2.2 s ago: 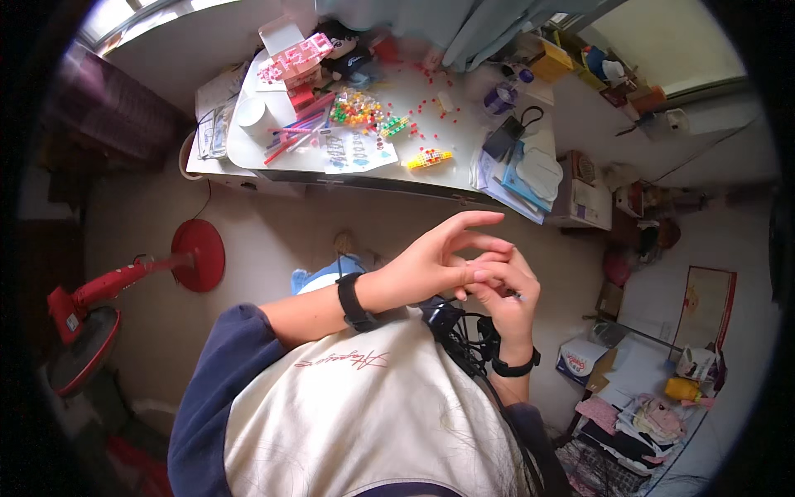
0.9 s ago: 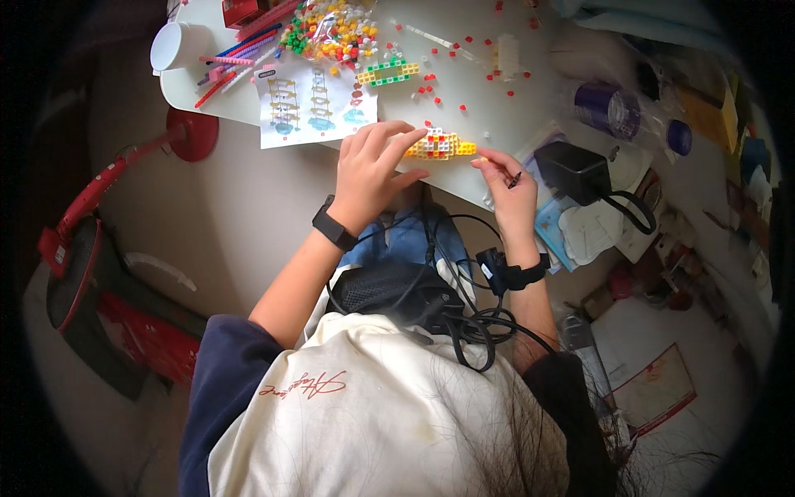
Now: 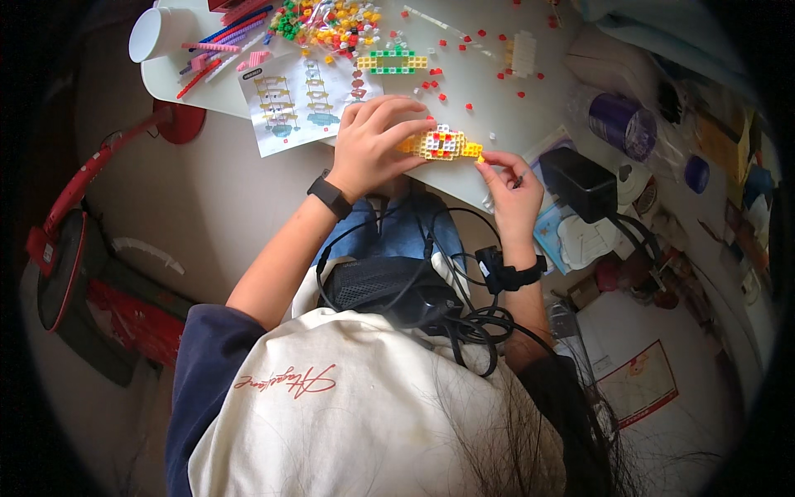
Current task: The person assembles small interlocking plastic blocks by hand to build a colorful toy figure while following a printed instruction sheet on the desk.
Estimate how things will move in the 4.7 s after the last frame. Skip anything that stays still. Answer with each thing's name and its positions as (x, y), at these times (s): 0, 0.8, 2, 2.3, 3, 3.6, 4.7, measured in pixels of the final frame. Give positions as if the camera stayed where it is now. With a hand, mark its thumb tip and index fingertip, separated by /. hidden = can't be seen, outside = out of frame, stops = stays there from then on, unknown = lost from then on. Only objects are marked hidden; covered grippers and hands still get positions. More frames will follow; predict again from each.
yellow multicolored block figure: (442, 144) (441, 146) (443, 145) (444, 146) (444, 141) (459, 249) outside
thin black and clear pen: (512, 183) (499, 178) (501, 139) (501, 132) (505, 153) (641, 339) outside
left hand: (417, 155)/(432, 125) (414, 155)/(436, 125) (417, 155)/(436, 124) (416, 153)/(440, 124) (414, 152)/(439, 119) (395, 354)/(415, 121) outside
right hand: (479, 165)/(485, 156) (472, 166)/(480, 156) (461, 166)/(483, 150) (464, 168)/(494, 153) (474, 169)/(489, 151) (534, 306)/(603, 276) outside

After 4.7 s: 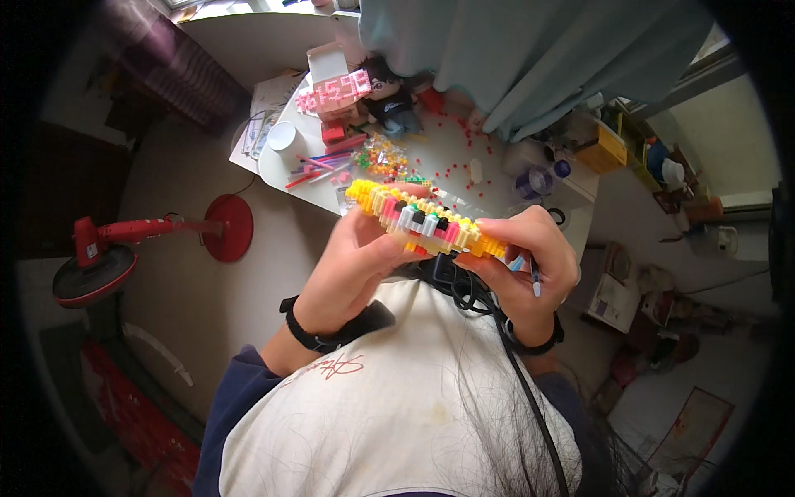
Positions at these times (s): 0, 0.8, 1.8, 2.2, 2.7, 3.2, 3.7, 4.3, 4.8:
yellow multicolored block figure: (426, 222) (395, 202) (413, 225) (419, 228) (437, 234) (400, 246) (376, 252) (376, 245) (383, 261)
thin black and clear pen: (535, 271) (556, 250) (559, 241) (566, 258) (564, 294) (597, 269) (488, 253) (486, 244) (492, 247)
left hand: (400, 234)/(418, 195) (424, 228)/(430, 190) (440, 261)/(446, 228) (449, 269)/(451, 232) (464, 295)/(470, 244) (436, 303)/(444, 228) (410, 313)/(405, 213) (303, 266)/(339, 207) (317, 286)/(330, 238)
right hand: (457, 256)/(482, 221) (569, 227)/(508, 238) (551, 230)/(532, 236) (536, 249)/(535, 258) (530, 284)/(516, 284) (619, 265)/(576, 257) (454, 237)/(434, 246) (450, 214)/(431, 244) (458, 220)/(432, 249)

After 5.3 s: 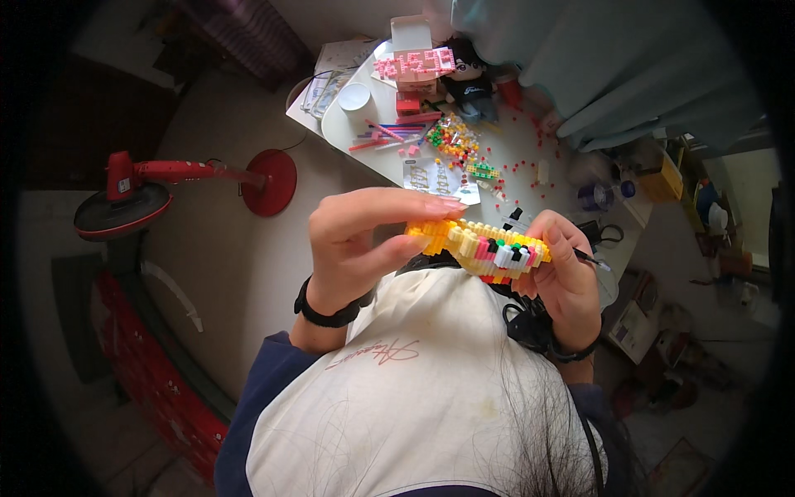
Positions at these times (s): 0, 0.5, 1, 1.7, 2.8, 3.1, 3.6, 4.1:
yellow multicolored block figure: (484, 248) (474, 257) (488, 263) (498, 229) (482, 253) (482, 259) (483, 260) (492, 268)
thin black and clear pen: (583, 256) (588, 263) (554, 278) (552, 227) (588, 256) (590, 256) (577, 255) (579, 257)
left hand: (429, 256)/(439, 201) (471, 288)/(477, 228) (479, 294)/(456, 219) (506, 267)/(497, 236) (464, 276)/(482, 222) (464, 282)/(480, 232) (458, 278)/(480, 229) (463, 287)/(485, 239)
right hand: (560, 220)/(526, 242) (545, 245)/(535, 216) (504, 275)/(493, 233) (524, 219)/(512, 190) (542, 263)/(545, 227) (540, 269)/(546, 231) (533, 283)/(533, 228) (538, 291)/(533, 237)

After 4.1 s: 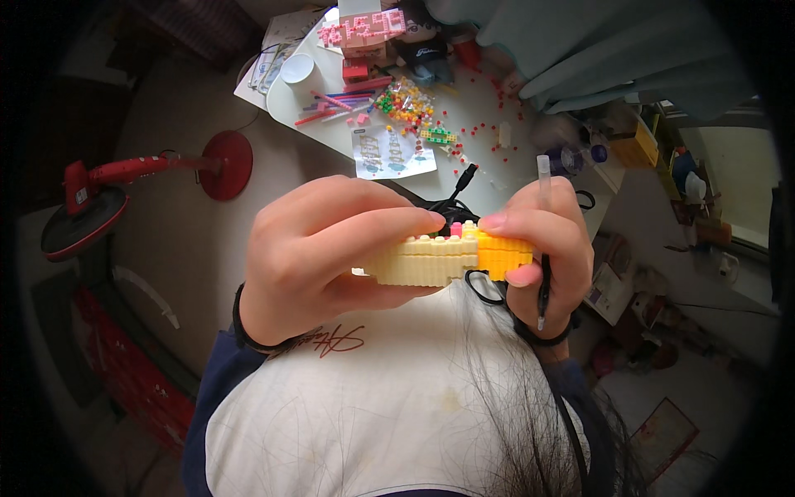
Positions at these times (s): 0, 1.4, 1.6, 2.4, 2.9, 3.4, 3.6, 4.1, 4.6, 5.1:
yellow multicolored block figure: (437, 256) (423, 247) (422, 242) (416, 234) (412, 235) (414, 248) (415, 249) (420, 244) (421, 244) (414, 234)
thin black and clear pen: (545, 242) (520, 249) (523, 249) (506, 235) (511, 239) (509, 252) (513, 254) (537, 251) (543, 243) (524, 245)
left hand: (409, 276)/(428, 221) (412, 264)/(422, 218) (413, 258)/(419, 213) (413, 247)/(415, 201) (411, 258)/(416, 202) (408, 263)/(416, 214) (412, 268)/(421, 213) (406, 271)/(413, 212) (406, 270)/(411, 216) (397, 259)/(401, 210)
right hand: (493, 286)/(487, 217) (482, 234)/(466, 216) (485, 224)/(467, 205) (466, 219)/(455, 200) (439, 262)/(452, 193) (437, 270)/(451, 214) (439, 268)/(456, 213) (467, 269)/(481, 210) (478, 263)/(485, 205) (486, 249)/(477, 194)

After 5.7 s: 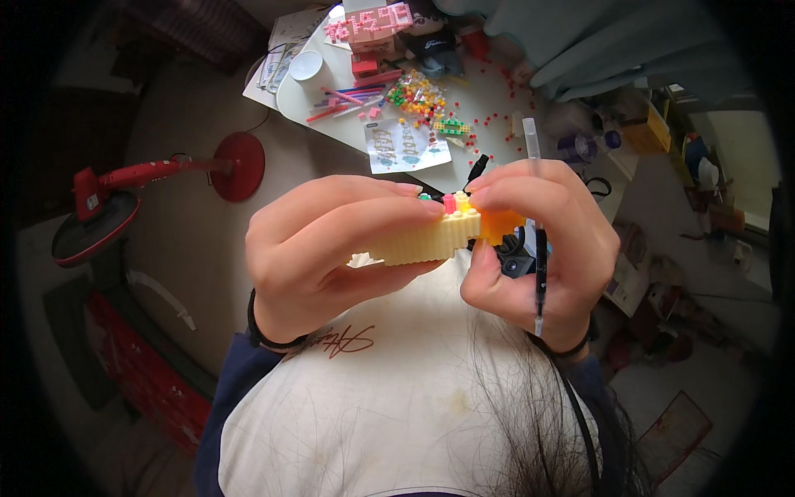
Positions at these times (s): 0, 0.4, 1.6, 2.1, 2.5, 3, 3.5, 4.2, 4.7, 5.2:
yellow multicolored block figure: (435, 231) (423, 215) (366, 237) (390, 244) (392, 227) (290, 178) (376, 151) (327, 142) (363, 157) (325, 134)
thin black and clear pen: (540, 229) (553, 219) (550, 222) (555, 226) (559, 223) (559, 217) (558, 192) (521, 173) (581, 162) (512, 185)
left hand: (425, 248)/(430, 206) (415, 246)/(416, 191) (439, 231)/(464, 186) (442, 234)/(471, 187) (448, 235)/(468, 182) (420, 207)/(435, 159) (426, 199)/(428, 137) (405, 200)/(413, 127) (401, 176)/(403, 133) (331, 146)/(342, 131)
right hand: (502, 242)/(493, 193) (480, 239)/(488, 175) (476, 228)/(490, 171) (477, 234)/(496, 173) (480, 234)/(502, 176) (477, 239)/(505, 180) (494, 192)/(503, 133) (472, 168)/(461, 142) (562, 141)/(531, 118) (512, 191)/(507, 172)

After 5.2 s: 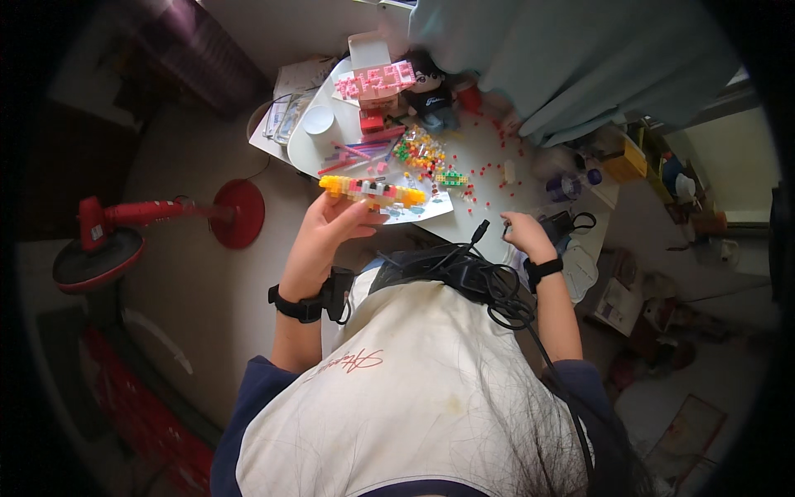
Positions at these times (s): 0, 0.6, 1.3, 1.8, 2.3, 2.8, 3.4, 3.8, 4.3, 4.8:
yellow multicolored block figure: (373, 191) (386, 209) (459, 211) (486, 206) (490, 207) (490, 207) (490, 207) (490, 207) hidden hidden
left hand: (360, 200)/(365, 186) (392, 243)/(387, 218) (389, 239)/(389, 212) (397, 237)/(389, 198) (387, 216)/(377, 217) (383, 201)/(375, 193) (332, 203)/(332, 195) (340, 207)/(344, 203) (356, 204)/(356, 198) (347, 216)/(346, 208)
right hand: (508, 233)/(502, 216) (457, 228)/(447, 199) (465, 248)/(473, 234) (488, 238)/(500, 221) (499, 218)/(500, 203) (493, 219)/(494, 211) (459, 181)/(459, 174) (437, 171)/(438, 168) (440, 168)/(442, 166) (447, 167)/(446, 164)

